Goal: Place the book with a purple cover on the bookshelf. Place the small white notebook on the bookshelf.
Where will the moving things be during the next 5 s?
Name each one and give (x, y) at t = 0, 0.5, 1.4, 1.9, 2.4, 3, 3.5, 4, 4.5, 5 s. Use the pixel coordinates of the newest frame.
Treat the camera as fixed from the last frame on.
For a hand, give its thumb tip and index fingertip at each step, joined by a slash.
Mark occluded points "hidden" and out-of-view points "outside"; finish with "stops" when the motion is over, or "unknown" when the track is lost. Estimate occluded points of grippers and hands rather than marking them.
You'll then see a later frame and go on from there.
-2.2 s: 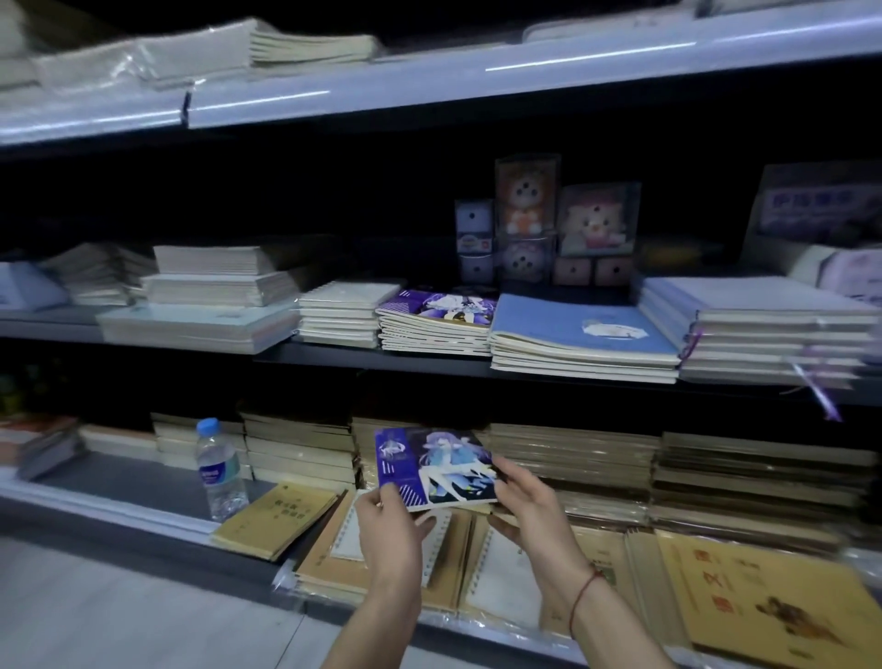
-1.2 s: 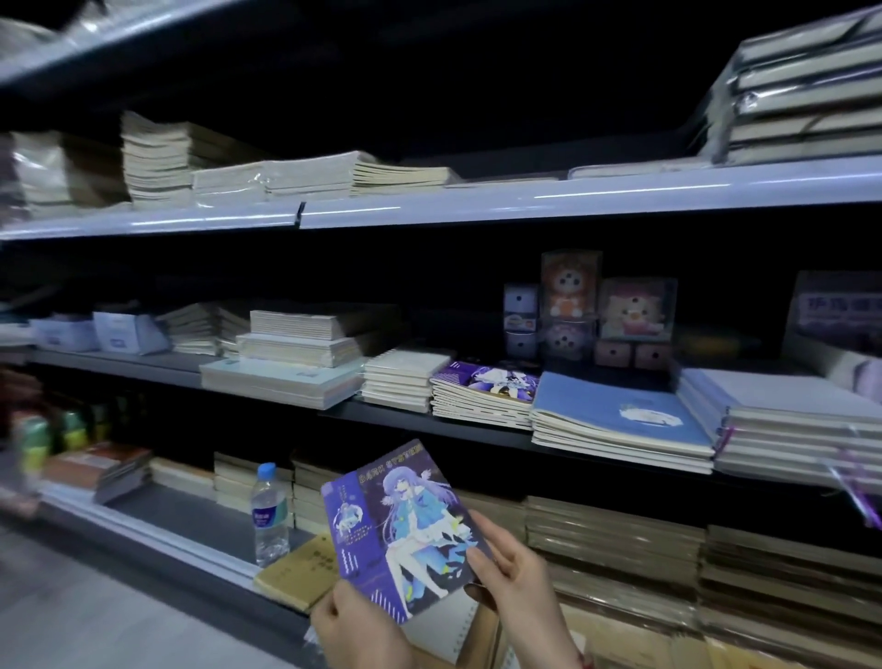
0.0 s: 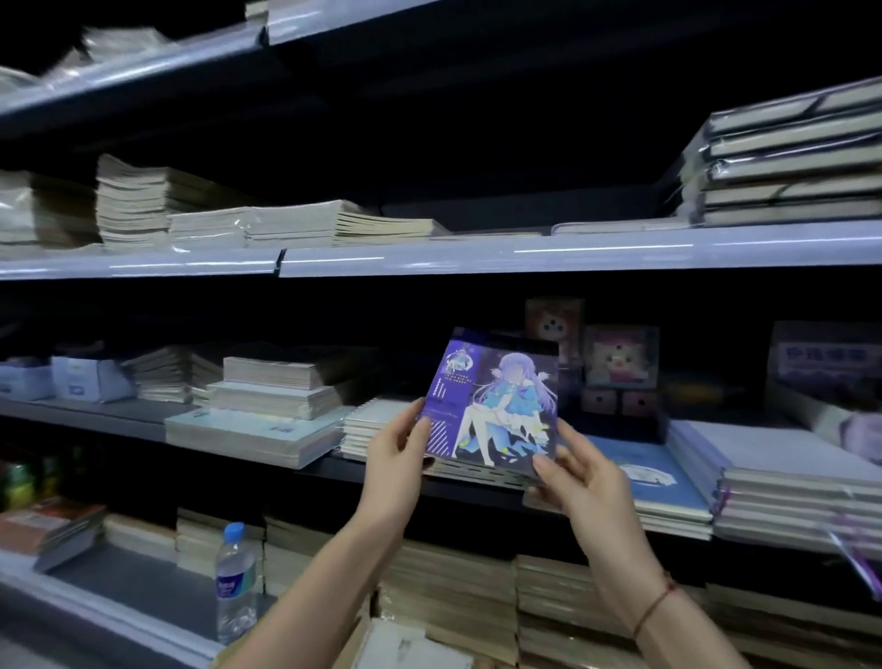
purple illustrated book: (492, 403) (477, 385) (476, 428) (473, 430) stops
left hand: (427, 420)/(431, 398) (447, 406)/(427, 371) (447, 425)/(441, 403) (452, 439)/(438, 410) (442, 444)/(434, 414) (435, 437)/(435, 425) (409, 653)/(403, 631) outside outside outside
right hand: (535, 455)/(555, 412) (524, 405)/(533, 379) (504, 439)/(517, 432) (504, 442)/(514, 411) (500, 451)/(513, 424) (498, 441)/(500, 427) (519, 607)/(493, 595) outside outside outside

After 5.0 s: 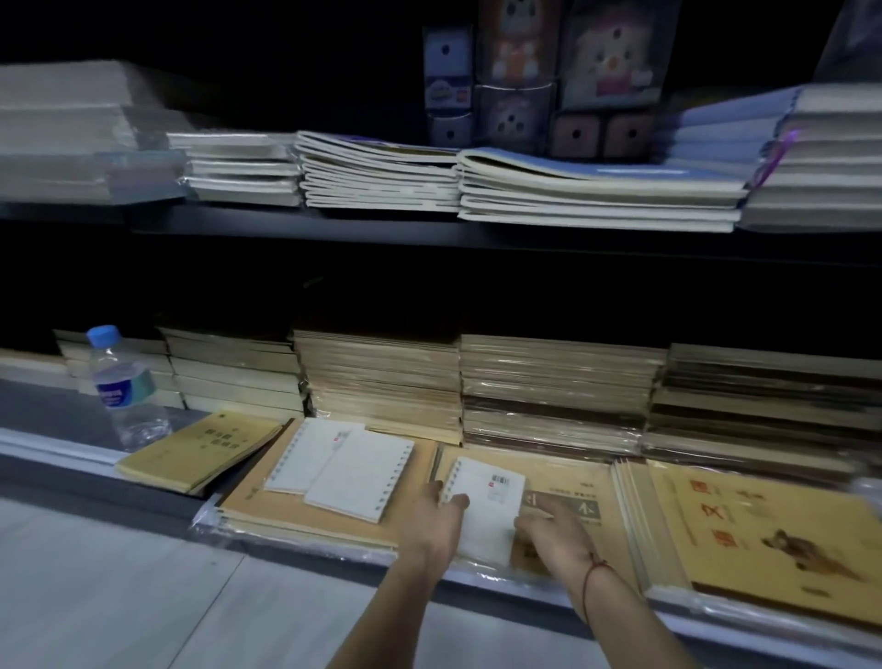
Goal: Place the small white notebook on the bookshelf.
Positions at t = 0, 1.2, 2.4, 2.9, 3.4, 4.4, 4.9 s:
small white spiral notebook: (481, 509) (510, 490) (503, 433) (493, 439) (465, 385) (279, 67) outside
left hand: (463, 492)/(456, 484) (481, 493)/(484, 476) (478, 446)/(489, 433) (463, 445)/(461, 427) (432, 415)/(435, 380) (227, 162)/(221, 100) (178, 13)/(188, 15)
right hand: (518, 520)/(526, 495) (525, 481)/(515, 494) (538, 452)/(537, 443) (520, 483)/(521, 450) (508, 436)/(509, 397) (356, 200)/(339, 197) (260, 76)/(238, 90)

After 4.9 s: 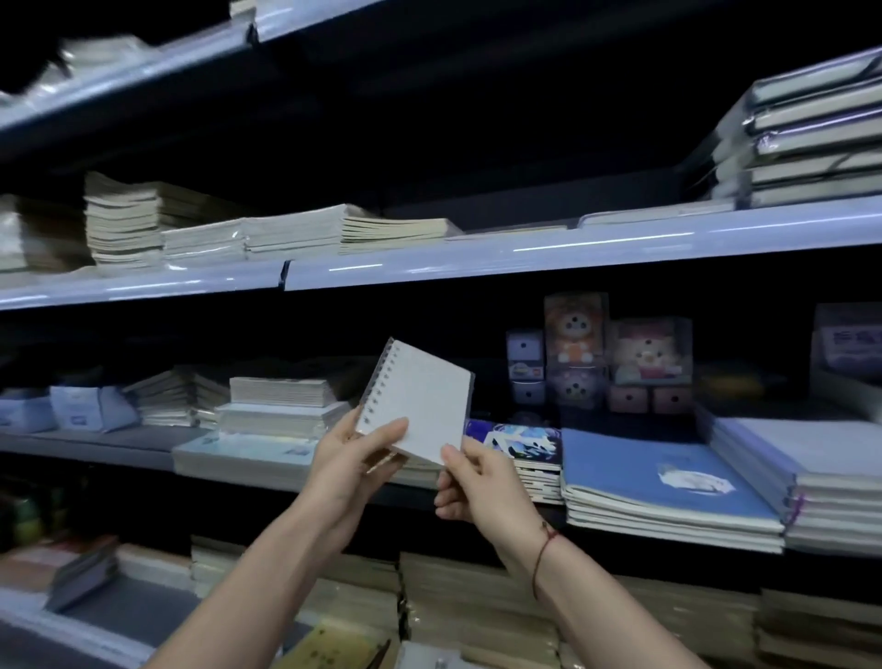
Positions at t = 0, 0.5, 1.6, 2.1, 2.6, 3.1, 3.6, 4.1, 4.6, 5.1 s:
small white spiral notebook: (416, 401) (368, 381) (407, 416) (406, 424) stops
left hand: (407, 430)/(400, 410) (359, 388)/(353, 402) (359, 412)/(358, 401) (359, 449)/(364, 424) (369, 426)/(373, 412) (407, 412)/(397, 379) (436, 433)/(440, 417) (451, 499)/(465, 490) (410, 609)/(422, 604) (390, 666)/(399, 663)
right hand: (442, 449)/(432, 462) (434, 400)/(438, 391) (439, 396)/(448, 422) (445, 432)/(438, 434) (448, 438)/(443, 415) (493, 392)/(482, 373) (531, 436)/(526, 411) (526, 518)/(512, 500) (508, 655)/(501, 640) outside

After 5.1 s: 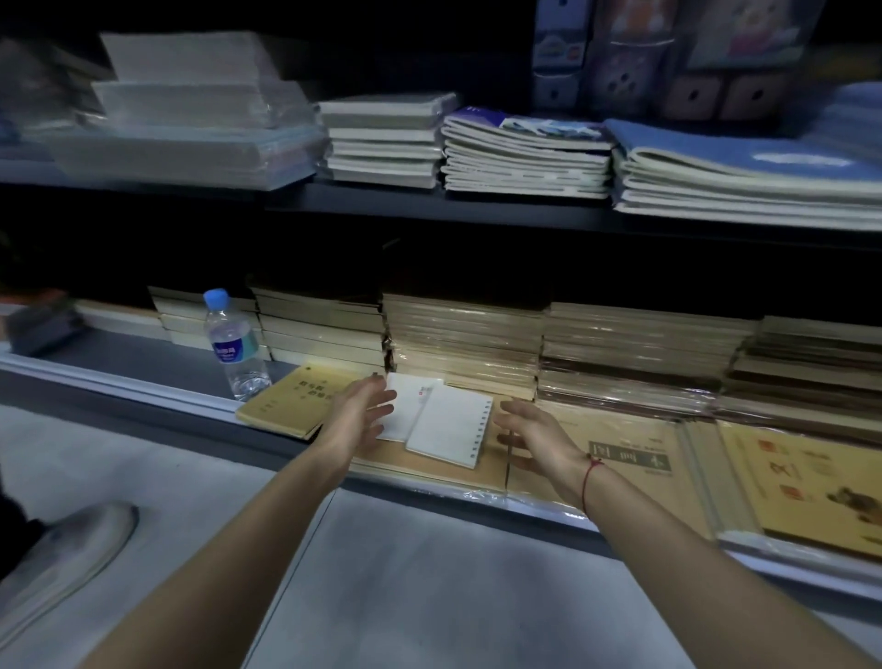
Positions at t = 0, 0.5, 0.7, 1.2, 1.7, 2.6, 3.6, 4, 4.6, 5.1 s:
small white spiral notebook: (451, 425) (451, 425) (450, 424) (444, 441) (450, 424) (485, 272) (570, 130) (600, 94) (619, 103) (617, 98)
left hand: (380, 379)/(389, 378) (402, 416)/(403, 420) (410, 416)/(410, 418) (420, 462)/(426, 449) (417, 461)/(415, 431) (432, 289)/(420, 270) (596, 129)/(575, 86) (616, 107)/(607, 46) (654, 121)/(634, 70) (642, 108)/(618, 50)
right hand: (493, 415)/(496, 403) (478, 438)/(470, 438) (478, 437)/(469, 438) (476, 469)/(472, 452) (476, 446)/(476, 421) (528, 282)/(545, 260) (757, 60)/(695, 51) (710, 75)/(700, 42) (736, 91)/(732, 63) (731, 79)/(719, 53)

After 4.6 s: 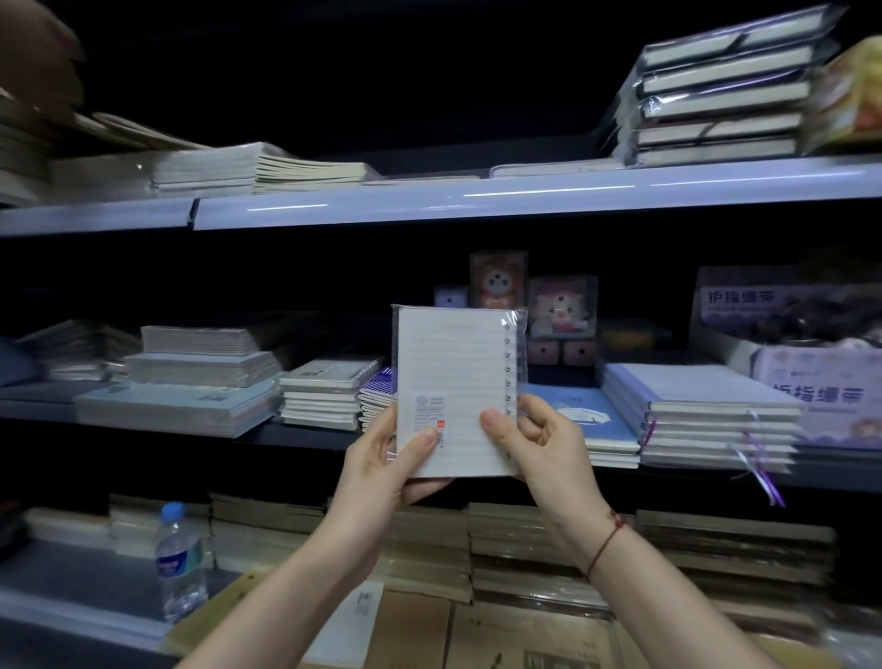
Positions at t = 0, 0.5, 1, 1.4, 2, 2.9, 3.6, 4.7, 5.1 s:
small white spiral notebook: (458, 392) (457, 386) (457, 364) (413, 333) (332, 344) (335, 366) stops
left hand: (438, 436)/(437, 400) (436, 426)/(430, 388) (425, 421)/(422, 389) (383, 373)/(391, 341) (349, 375)/(321, 320) (291, 366)/(296, 346) (286, 369)/(292, 362) (303, 371)/(297, 357) (304, 375)/(297, 358)
right hand: (484, 415)/(484, 399) (483, 408)/(482, 389) (480, 393)/(468, 375) (409, 341)/(391, 341) (346, 345)/(335, 350) (338, 364)/(354, 380) (331, 394)/(360, 366) (338, 379)/(356, 372) (343, 382)/(360, 368)

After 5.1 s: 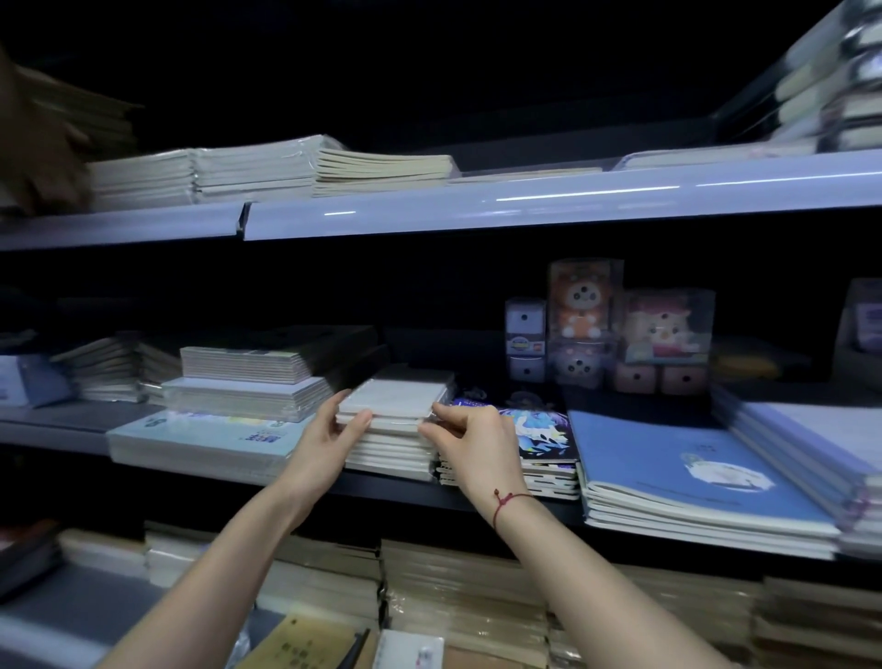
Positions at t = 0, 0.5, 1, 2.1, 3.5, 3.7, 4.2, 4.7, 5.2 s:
small white spiral notebook: (409, 652) (409, 652) (409, 652) (409, 652) (409, 652) (409, 652) outside outside (425, 637)
left hand: (369, 411)/(356, 388) (331, 396)/(338, 397) (341, 393)/(343, 400) (460, 502)/(471, 477) outside outside outside outside outside
right hand: (418, 423)/(433, 404) (437, 417)/(451, 375) (423, 425)/(424, 405) (546, 573)/(537, 519) outside outside outside outside outside

